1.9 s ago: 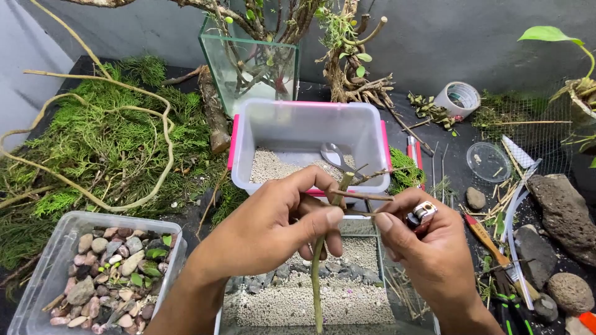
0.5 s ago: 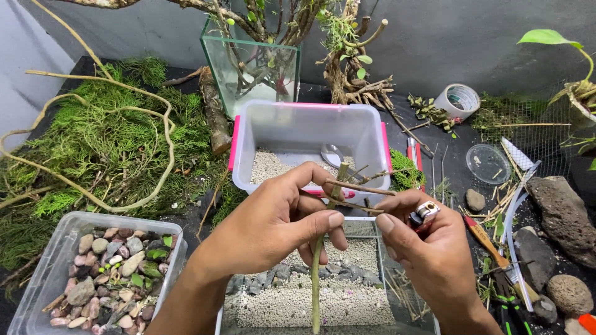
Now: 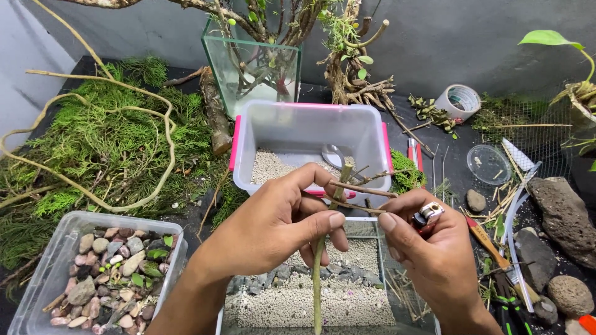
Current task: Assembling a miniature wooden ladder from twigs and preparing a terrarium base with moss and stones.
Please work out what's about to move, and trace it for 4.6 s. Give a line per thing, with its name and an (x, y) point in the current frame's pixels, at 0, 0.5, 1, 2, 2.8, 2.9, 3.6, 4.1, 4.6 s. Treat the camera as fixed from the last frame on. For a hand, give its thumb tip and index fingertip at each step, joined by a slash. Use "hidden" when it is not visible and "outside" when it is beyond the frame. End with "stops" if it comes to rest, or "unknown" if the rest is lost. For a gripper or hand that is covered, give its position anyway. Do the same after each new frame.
green stick with twig rungs (ladder frame): (319, 247) (319, 245) (318, 244) (317, 231) (330, 220) (332, 217) (356, 187) (342, 185) (339, 183)
red lighter: (426, 216) (423, 215) (413, 218) (432, 220) (437, 239) (440, 239) (467, 214) (456, 204) (455, 211)
left hand: (342, 219)/(341, 206) (342, 219)/(339, 204) (342, 219)/(342, 204) (342, 229)/(356, 198) (338, 210)/(345, 189) (336, 208)/(343, 187) (303, 186)/(313, 163) (328, 203)/(332, 182) (328, 191)/(331, 172)
right hand: (383, 218)/(385, 217) (382, 221)/(382, 217) (375, 226)/(370, 212) (389, 221)/(383, 205) (392, 227)/(392, 218) (395, 226)/(394, 217) (417, 207)/(420, 201) (415, 203)/(412, 210) (413, 207)/(411, 209)

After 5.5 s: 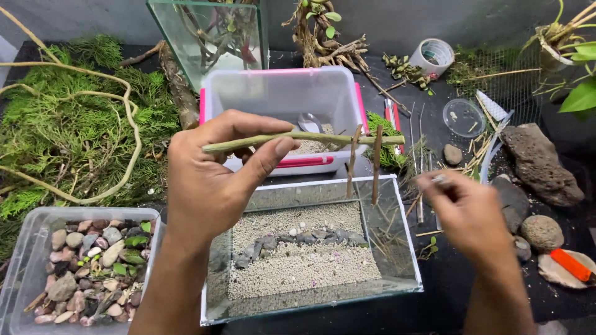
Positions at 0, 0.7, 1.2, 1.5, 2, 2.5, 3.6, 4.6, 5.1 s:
green stick with twig rungs (ladder frame): (305, 137) (308, 141) (308, 143) (308, 144) (331, 195) (335, 222) (323, 245) (334, 230) (335, 214)
red lighter: (440, 181) (423, 202) (425, 203) (472, 209) (454, 173) (388, 163) (388, 161) (391, 161) (431, 134)
short brown twig: hidden hidden hidden hidden (412, 157) (342, 160) (353, 195) (348, 175) (342, 146)
left hand: (291, 147)/(287, 129) (294, 148)/(292, 133) (295, 150)/(292, 136) (294, 151)/(292, 137) (309, 191)/(315, 182) (324, 220)/(331, 210) (321, 253)/(331, 243) (323, 231)/(333, 218) (319, 209)/(327, 196)
right hand: (418, 185)/(416, 184) (408, 210)/(420, 211) (410, 211)/(425, 212) (443, 207)/(442, 208) (408, 180)/(402, 179) (346, 174)/(343, 173) (356, 182)/(355, 185) (354, 175)/(349, 178) (405, 136)/(388, 145)

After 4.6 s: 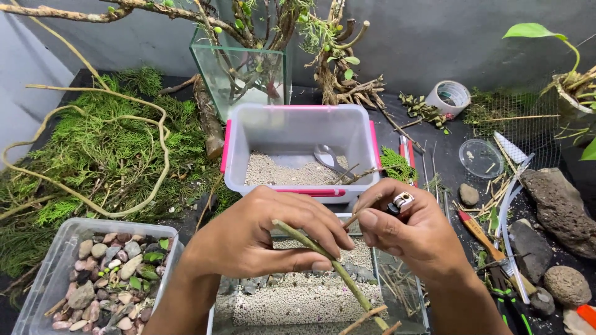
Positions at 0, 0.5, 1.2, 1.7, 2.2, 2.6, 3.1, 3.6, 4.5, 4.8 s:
green stick with twig rungs (ladder frame): (341, 270) (343, 254) (319, 178) (315, 172) (317, 177) (314, 188) (308, 183) (306, 178) (301, 171) (302, 172)
red lighter: (400, 204) (441, 181) (456, 170) (445, 176) (489, 157) (462, 220) (495, 244) (394, 243) stops
short brown twig: (359, 214) (352, 190) (299, 125) (295, 123) (300, 125) (308, 138) (296, 136) (297, 133) (298, 126) (299, 127)
left hand: (330, 270)/(341, 258) (327, 248)/(336, 236) (303, 188)/(303, 176) (302, 177)/(302, 171) (304, 181)/(304, 175) (304, 193)/(302, 183) (294, 187)/(295, 180) (295, 182)/(293, 176) (292, 174)/(289, 168) (294, 177)/(289, 168)
right hand: (364, 215)/(360, 217) (415, 180)/(399, 187) (430, 171)/(420, 162) (421, 173)/(412, 158) (475, 154)/(456, 152) (442, 214)/(439, 219) (462, 230)/(468, 236) (389, 251)/(403, 257) (445, 233)/(449, 221) (446, 240)/(452, 242)

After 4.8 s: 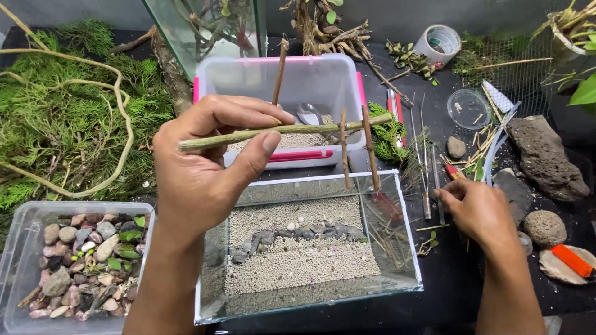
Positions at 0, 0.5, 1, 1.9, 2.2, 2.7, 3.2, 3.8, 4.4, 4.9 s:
green stick with twig rungs (ladder frame): (289, 129) (290, 132) (289, 131) (303, 136) (295, 133) (313, 177) (315, 183) (308, 191) stops
short brown twig: (280, 73) (279, 74) (285, 75) (277, 77) (288, 74) (327, 123) (330, 130) stops
translucent hot glue stick: (437, 183) (437, 182) (482, 157) (425, 43) (385, 61) (377, 90) (365, 88) (375, 98) (389, 91) (385, 89)
left hand: (278, 135)/(272, 125) (276, 136)/(274, 129) (278, 137)/(274, 130) (272, 140)/(271, 133) (279, 140)/(277, 130) (291, 175)/(291, 167) (293, 178)/(293, 170) (286, 190)/(288, 175) stops
right hand: (435, 194)/(441, 196) (440, 199)/(444, 203) (457, 184)/(458, 191) (408, 108)/(408, 97) (374, 125)/(376, 117) (358, 132)/(349, 135) (343, 123)/(326, 115) (414, 217)/(413, 197) (451, 234)/(450, 207) (410, 224)/(411, 207)

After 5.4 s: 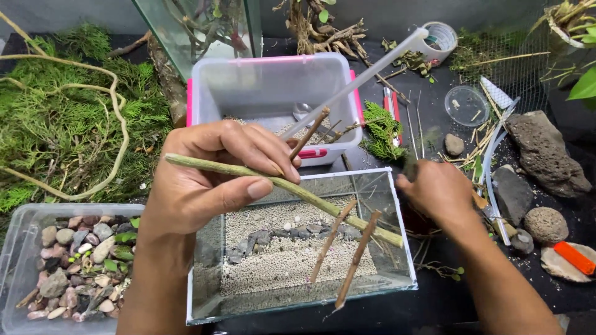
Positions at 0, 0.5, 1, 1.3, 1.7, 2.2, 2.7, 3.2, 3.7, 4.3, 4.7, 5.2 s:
green stick with twig rungs (ladder frame): (291, 187) (289, 187) (292, 191) (291, 192) (290, 193) (279, 198) (275, 200) (280, 205) (287, 249) (267, 225) (260, 224) (252, 215)
short brown twig: (309, 134) (310, 135) (310, 138) (310, 141) (310, 142) (297, 141) (293, 144) (302, 153) (319, 199) (290, 163) (284, 161) (276, 154)
translucent hot glue stick: (354, 85) (357, 88) (354, 92) (353, 99) (352, 99) (345, 104) (339, 110) (345, 120) (333, 166) (284, 163) (246, 158) (216, 202)
green cypress sprig: (381, 132) (381, 132) (381, 132) (371, 136) (371, 139) (363, 156) (387, 212) stops
left hand: (269, 185)/(274, 174) (271, 186)/(276, 175) (268, 188)/(273, 176) (268, 191)/(273, 179) (267, 194)/(272, 182) (247, 190)/(255, 179) (242, 192)/(251, 177) (253, 198)/(258, 189) (266, 240)/(275, 226) (231, 217)/(240, 201) (223, 211)/(237, 197) (216, 203)/(228, 189)
right hand: (399, 181)/(416, 190) (421, 159)/(454, 148) (379, 186)/(376, 174) (394, 185)/(386, 180) (383, 197)/(382, 184) (419, 170)/(413, 183) (431, 156)/(410, 150) (435, 160)/(436, 147) (362, 180)/(361, 173) (312, 223)/(299, 220) (303, 257)/(293, 245) (425, 175)/(417, 168)

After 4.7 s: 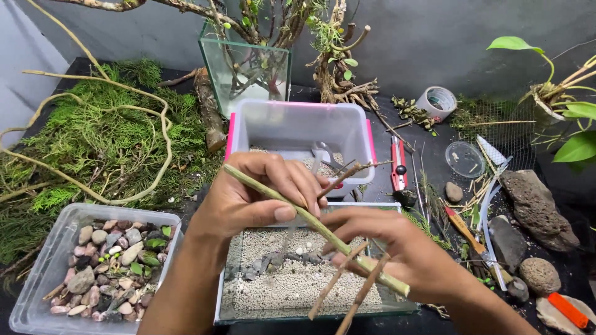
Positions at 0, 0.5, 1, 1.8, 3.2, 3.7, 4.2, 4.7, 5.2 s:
green stick with twig rungs (ladder frame): (317, 225) (309, 219) (309, 213) (332, 239) (331, 253) (328, 251) stops
red lighter: (420, 260) (420, 260) hidden hidden hidden (349, 189) (349, 193) stops
short brown twig: (338, 181) (331, 176) (334, 173) (354, 207) (356, 220) (353, 220) (354, 222) stops
translucent hot glue stick: (311, 177) (283, 207) (287, 211) hidden hidden (321, 194) (326, 197) stops
left hand: (293, 212)/(299, 205) (286, 206)/(291, 199) (289, 201)/(291, 194) (320, 235)/(323, 226) (320, 245)/(321, 238) (316, 244)/(319, 238) (316, 248)/(319, 240) stops
right hand: (333, 266)/(321, 257) (430, 213)/(424, 206) (391, 248)/(397, 238) (403, 262)/(413, 244) (357, 172)/(365, 200) (357, 178)/(339, 176) (359, 185)/(338, 177) stops

